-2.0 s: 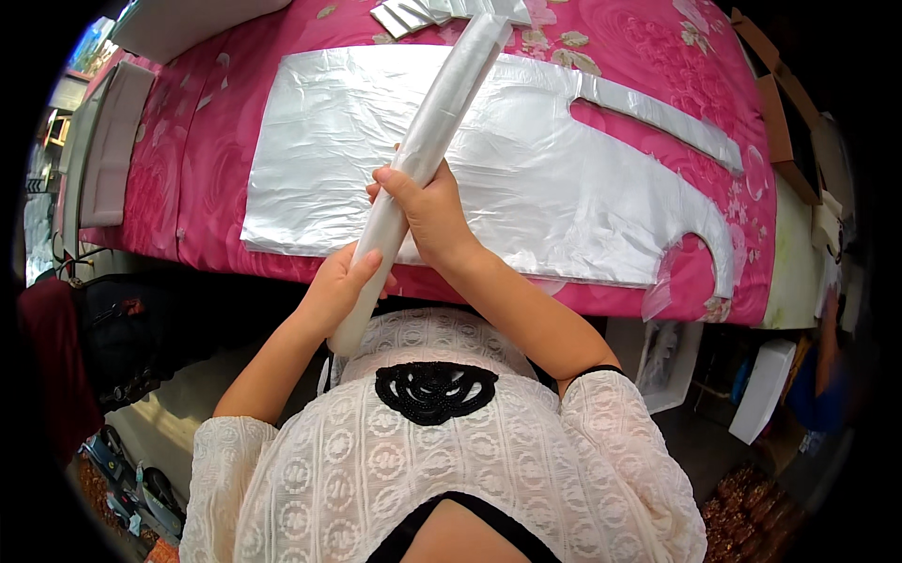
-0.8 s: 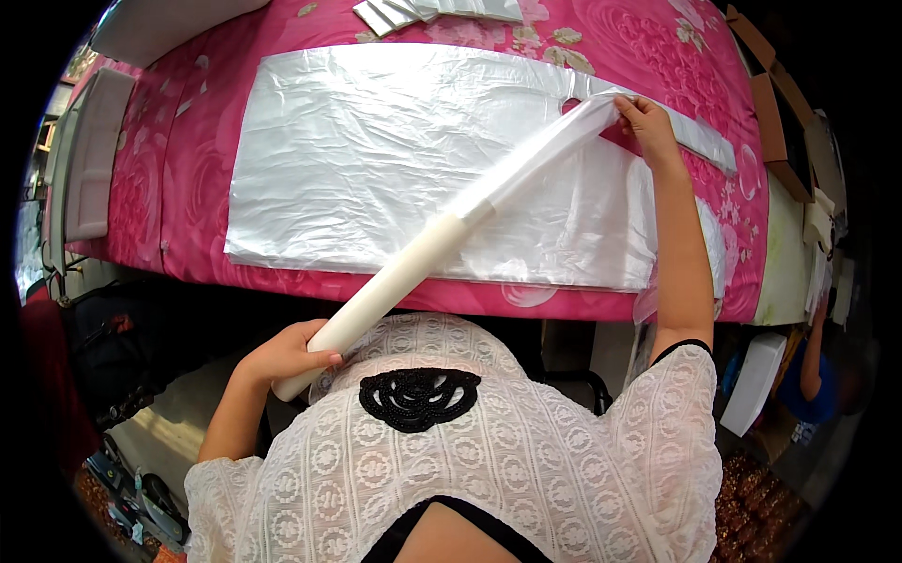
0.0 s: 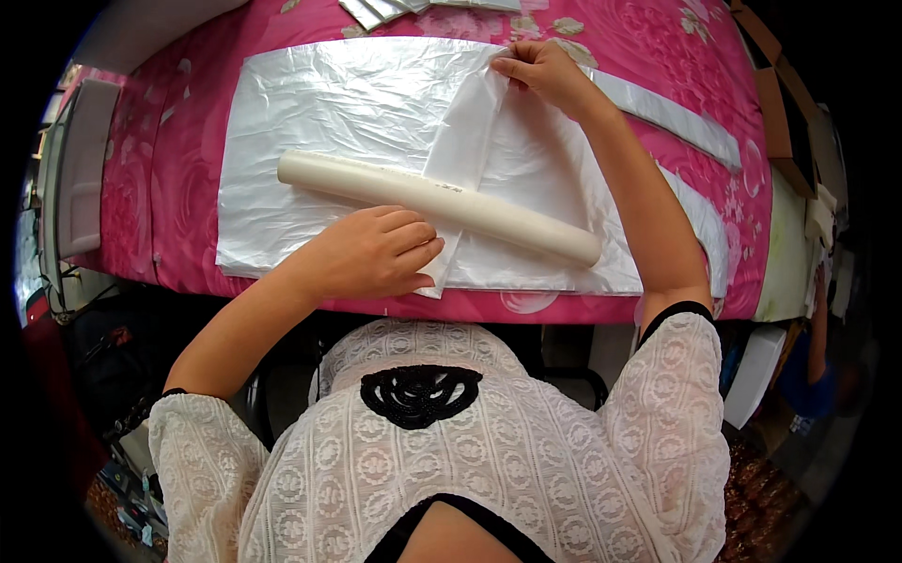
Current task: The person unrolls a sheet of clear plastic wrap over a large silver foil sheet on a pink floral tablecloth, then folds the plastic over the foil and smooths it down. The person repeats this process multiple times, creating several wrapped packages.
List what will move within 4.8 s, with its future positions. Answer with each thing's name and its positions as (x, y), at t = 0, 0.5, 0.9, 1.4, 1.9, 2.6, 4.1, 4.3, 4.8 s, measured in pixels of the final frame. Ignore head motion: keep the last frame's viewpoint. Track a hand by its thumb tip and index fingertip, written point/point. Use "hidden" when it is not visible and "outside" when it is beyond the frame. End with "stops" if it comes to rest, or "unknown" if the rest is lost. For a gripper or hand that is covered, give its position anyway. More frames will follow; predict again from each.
white plastic pipe: (440, 198) (442, 205) (566, 104) (445, 140) (454, 80) stops
thin clear plastic apron: (457, 158) (457, 154) (454, 165) (447, 179) (449, 185) (447, 214) (449, 164) (452, 168) (439, 203)
left hand: (415, 287)/(444, 231) (445, 331)/(465, 257) (443, 318)/(466, 257) (446, 310)/(474, 271) (421, 322)/(445, 300) (410, 285)/(430, 272) (434, 209)/(440, 158) (426, 203)/(443, 170) (412, 244)/(432, 212)
right hand: (492, 61)/(496, 70) (467, 224)/(464, 184) (600, 170)/(609, 133) (484, 152)/(459, 119) (482, 244)/(447, 223) (475, 246)/(453, 220) (482, 182)/(450, 150) (481, 184)/(448, 160) (474, 221)/(455, 210)

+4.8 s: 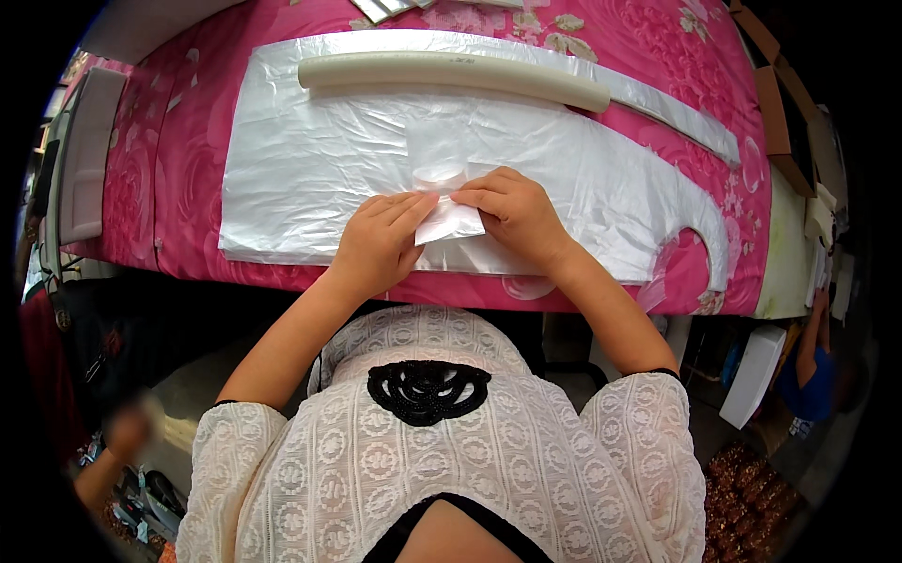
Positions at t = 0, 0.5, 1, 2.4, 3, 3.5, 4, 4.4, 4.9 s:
thin clear plastic apron: (441, 190) (439, 158) (440, 156) (440, 158) (425, 175) (376, 284) (416, 283) (485, 88) outside
left hand: (413, 231)/(433, 198) (417, 175)/(395, 135) (424, 174)/(401, 116) (422, 261)/(425, 196) (394, 317)/(402, 313) (365, 305)/(366, 292) (388, 300)/(403, 280) (372, 269)/(378, 247) (369, 267)/(377, 250)
right hand: (476, 208)/(457, 196) (461, 163)/(470, 173) (457, 155)/(473, 181) (472, 186)/(494, 188) (382, 190)/(394, 139) (383, 299)/(346, 216) (420, 292)/(396, 223) (513, 106)/(509, 78) (521, 1)/outside

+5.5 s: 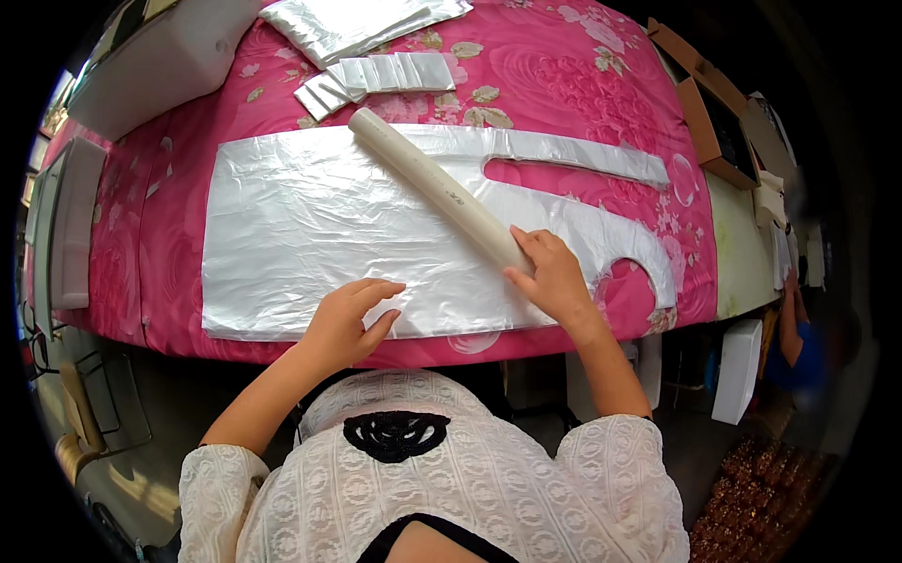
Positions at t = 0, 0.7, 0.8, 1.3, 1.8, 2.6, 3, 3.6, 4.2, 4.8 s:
white plastic pipe: (454, 198) (474, 259) (475, 260) (478, 256) (478, 256) (478, 256) (466, 257) stops
thin clear plastic apron: (402, 232) (429, 234) (431, 236) (512, 267) (455, 277) (402, 265) (346, 245) (360, 249) (354, 238) (355, 235)
left hand: (393, 316)/(400, 288) (476, 312)/(487, 250) (479, 313)/(491, 254) (511, 311)/(505, 262) (447, 280)/(453, 283) (330, 263)/(339, 264) (227, 239)/(230, 226) (445, 293)/(446, 245) (443, 294)/(443, 246) unknown
right hand: (511, 273)/(515, 229) (640, 259)/(650, 247) (648, 262)/(654, 252) (523, 314)/(534, 296) (518, 286)/(536, 252) (493, 356)/(504, 349) (457, 379)/(469, 366) (459, 379)/(473, 372) (456, 179)/(463, 195) (618, 126)/(605, 120)

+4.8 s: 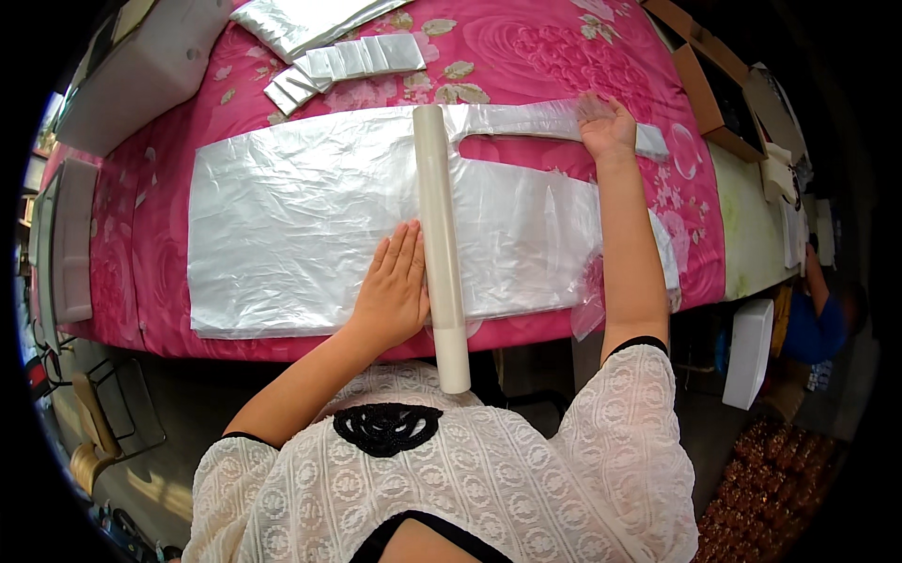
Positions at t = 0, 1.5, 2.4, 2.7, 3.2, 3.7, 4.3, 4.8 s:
white plastic pipe: (440, 245) (440, 245) (437, 242) (407, 245) (262, 264) (214, 270) (254, 240) (286, 258)
thin clear plastic apron: (338, 225) (304, 226) (321, 227) (328, 229) (242, 248) (214, 256) (256, 229) (293, 226)
right hand: (609, 95)/(595, 91) (175, 240)/(169, 206) (455, 284)/(440, 249) (383, 298)/(365, 261) (267, 260)/(246, 239) (185, 239)/(178, 203) (216, 177)/(237, 166) (264, 174)/(282, 165)

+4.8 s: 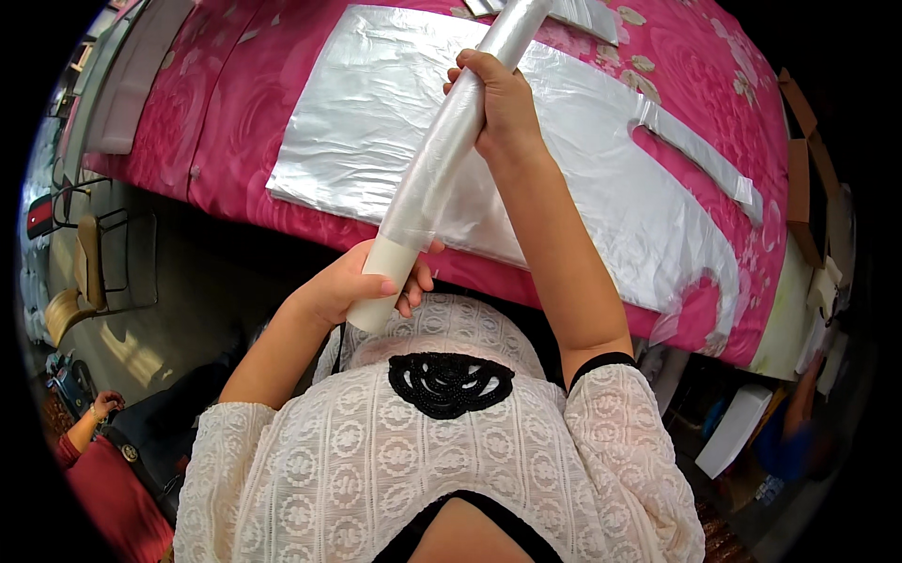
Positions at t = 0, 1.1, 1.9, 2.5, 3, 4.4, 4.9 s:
white plastic pipe: (444, 148) (421, 224) (406, 275) (518, 164) (518, 166) (550, 72) (550, 72)
thin clear plastic apron: (458, 120) (447, 196) (613, 145) (534, 132) (524, 136) (516, 166) (515, 176)
left hand: (399, 279)/(435, 241) (386, 292)/(386, 276) (339, 341)/(358, 314) (470, 218)/(500, 187) (500, 302)/(514, 225) (463, 280)/(491, 258) (468, 273)/(494, 259)
right hand: (461, 53)/(468, 57) (516, 113)/(513, 117) (689, 119)/(685, 122) (593, 65)/(590, 70) (545, 165)/(545, 134) (541, 191)/(517, 163) (535, 235)/(510, 205)

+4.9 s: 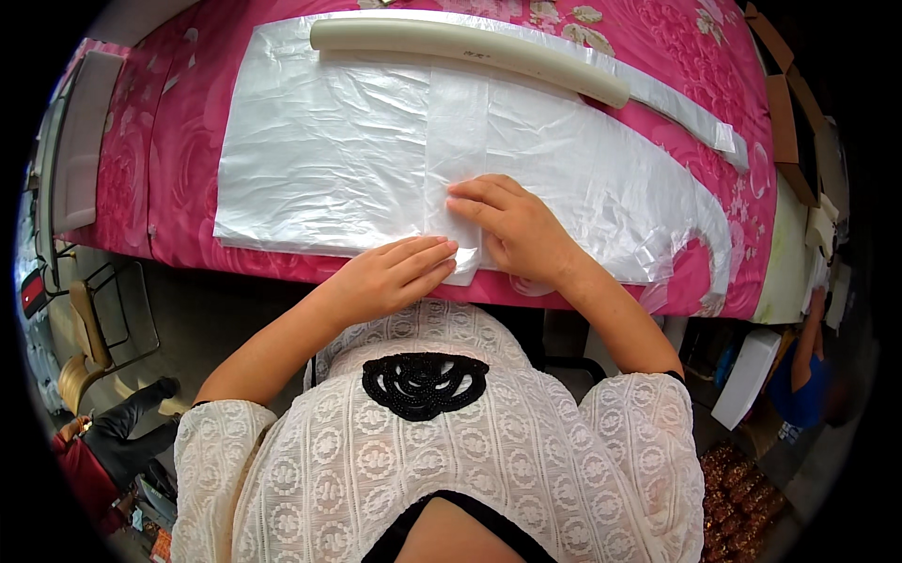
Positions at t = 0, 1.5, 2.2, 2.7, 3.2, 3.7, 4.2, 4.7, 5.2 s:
thin clear plastic apron: (457, 169) (459, 128) (462, 118) (461, 157) (452, 159) (452, 148) (451, 146) (456, 148) (462, 147)
left hand: (425, 281)/(448, 263) (472, 202)/(467, 138) (452, 177)/(457, 123) (432, 204)/(463, 179) (433, 202)/(433, 152) (437, 165)/(388, 118) (445, 182)/(414, 112) (499, 189)/(446, 104) (499, 195)/(444, 104)
right hand: (491, 228)/(456, 203) (475, 144)/(484, 165) (491, 159)/(473, 125) (492, 180)/(472, 169) (482, 175)/(475, 168) (468, 148)/(481, 166) (467, 147)/(483, 166) (469, 152)/(481, 168) (484, 179)/(510, 174)

